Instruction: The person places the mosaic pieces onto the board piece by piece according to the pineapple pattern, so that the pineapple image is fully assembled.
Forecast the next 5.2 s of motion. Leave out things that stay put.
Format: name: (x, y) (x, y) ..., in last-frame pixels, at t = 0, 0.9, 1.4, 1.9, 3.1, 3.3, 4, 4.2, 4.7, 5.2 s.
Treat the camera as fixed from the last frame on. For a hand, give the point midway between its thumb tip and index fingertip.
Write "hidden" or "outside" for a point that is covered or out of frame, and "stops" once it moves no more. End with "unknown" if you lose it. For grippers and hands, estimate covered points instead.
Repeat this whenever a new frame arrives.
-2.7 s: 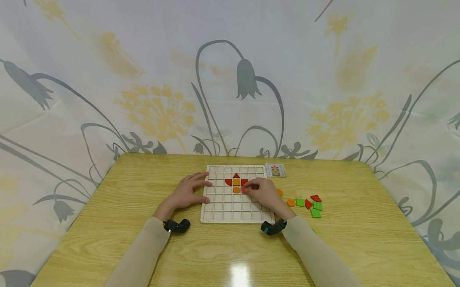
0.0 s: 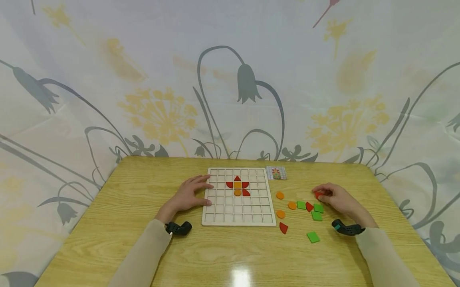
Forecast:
red quarter-circle tile: (318, 194) (277, 186) (237, 187) (228, 191) stops
green square tile: (301, 206) (301, 206) (301, 206) (301, 206) (301, 206) (301, 206) (301, 206) (301, 206) (302, 204) (306, 192)
right hand: (316, 193) (279, 185) (242, 186) (231, 188) (238, 181) (250, 177) (299, 194) (298, 199) (299, 202) (304, 190)

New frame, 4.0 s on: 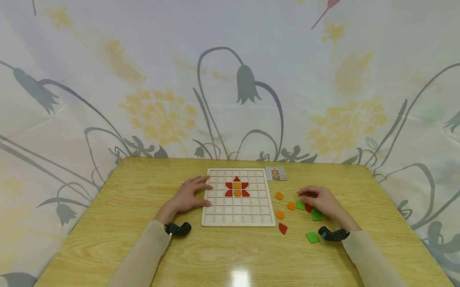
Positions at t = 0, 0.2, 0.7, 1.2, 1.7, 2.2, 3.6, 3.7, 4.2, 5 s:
green square tile: (300, 206) (300, 206) (301, 205) (306, 192) (298, 189) (264, 194) (237, 200) stops
right hand: (299, 195) (297, 199) (298, 203) (303, 191) (297, 188) (265, 193) (240, 203) (240, 203) (241, 199) (276, 186)

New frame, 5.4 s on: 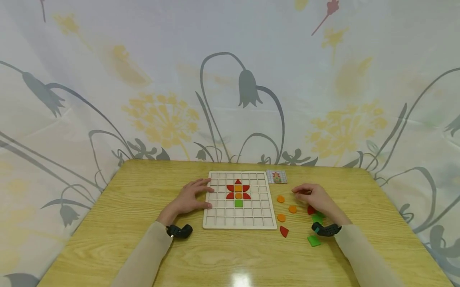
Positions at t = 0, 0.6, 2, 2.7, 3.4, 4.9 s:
orange round tile: (293, 209) (292, 209) (294, 193) (268, 194) (249, 205) (248, 203)
right hand: (294, 192) (294, 207) (295, 190) (270, 195) (252, 204) (255, 197)

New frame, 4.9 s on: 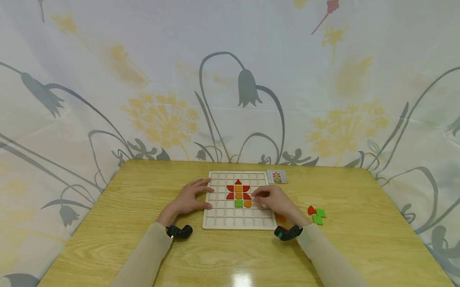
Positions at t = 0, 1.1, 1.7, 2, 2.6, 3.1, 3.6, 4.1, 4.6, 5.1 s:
orange round tile: hidden (281, 199) (283, 198) (280, 197) (248, 202) (233, 204) stops
right hand: (255, 198) (279, 197) (281, 198) (279, 197) (249, 201) (233, 204) (230, 206) (232, 203) (249, 195) (277, 200)

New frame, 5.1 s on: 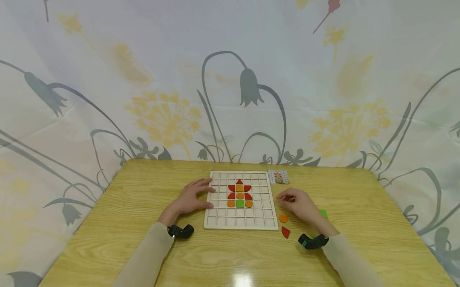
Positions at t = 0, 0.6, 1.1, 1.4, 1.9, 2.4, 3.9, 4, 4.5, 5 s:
orange round tile: (283, 218) (282, 218) (283, 217) (283, 216) (283, 212) (279, 203) (241, 213) stops
right hand: (279, 200) (281, 213) (283, 216) (282, 214) (282, 212) (278, 202) (244, 214) (243, 214) (243, 213) (256, 205)

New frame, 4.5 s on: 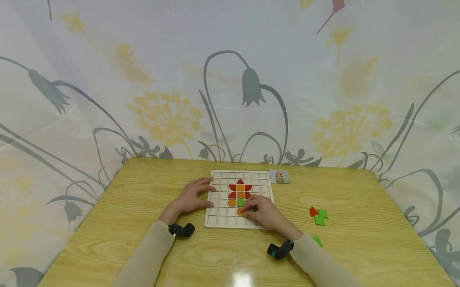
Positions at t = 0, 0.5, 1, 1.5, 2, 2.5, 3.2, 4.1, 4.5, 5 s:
green square tile: (323, 214) (323, 214) (323, 214) (323, 214) (322, 213) (323, 211) (323, 202) (267, 209) (253, 213) (251, 211)
right hand: (243, 212) (257, 205) (297, 201) (319, 208) (318, 211) (319, 211) (319, 202) (268, 210) (255, 214) (254, 212)

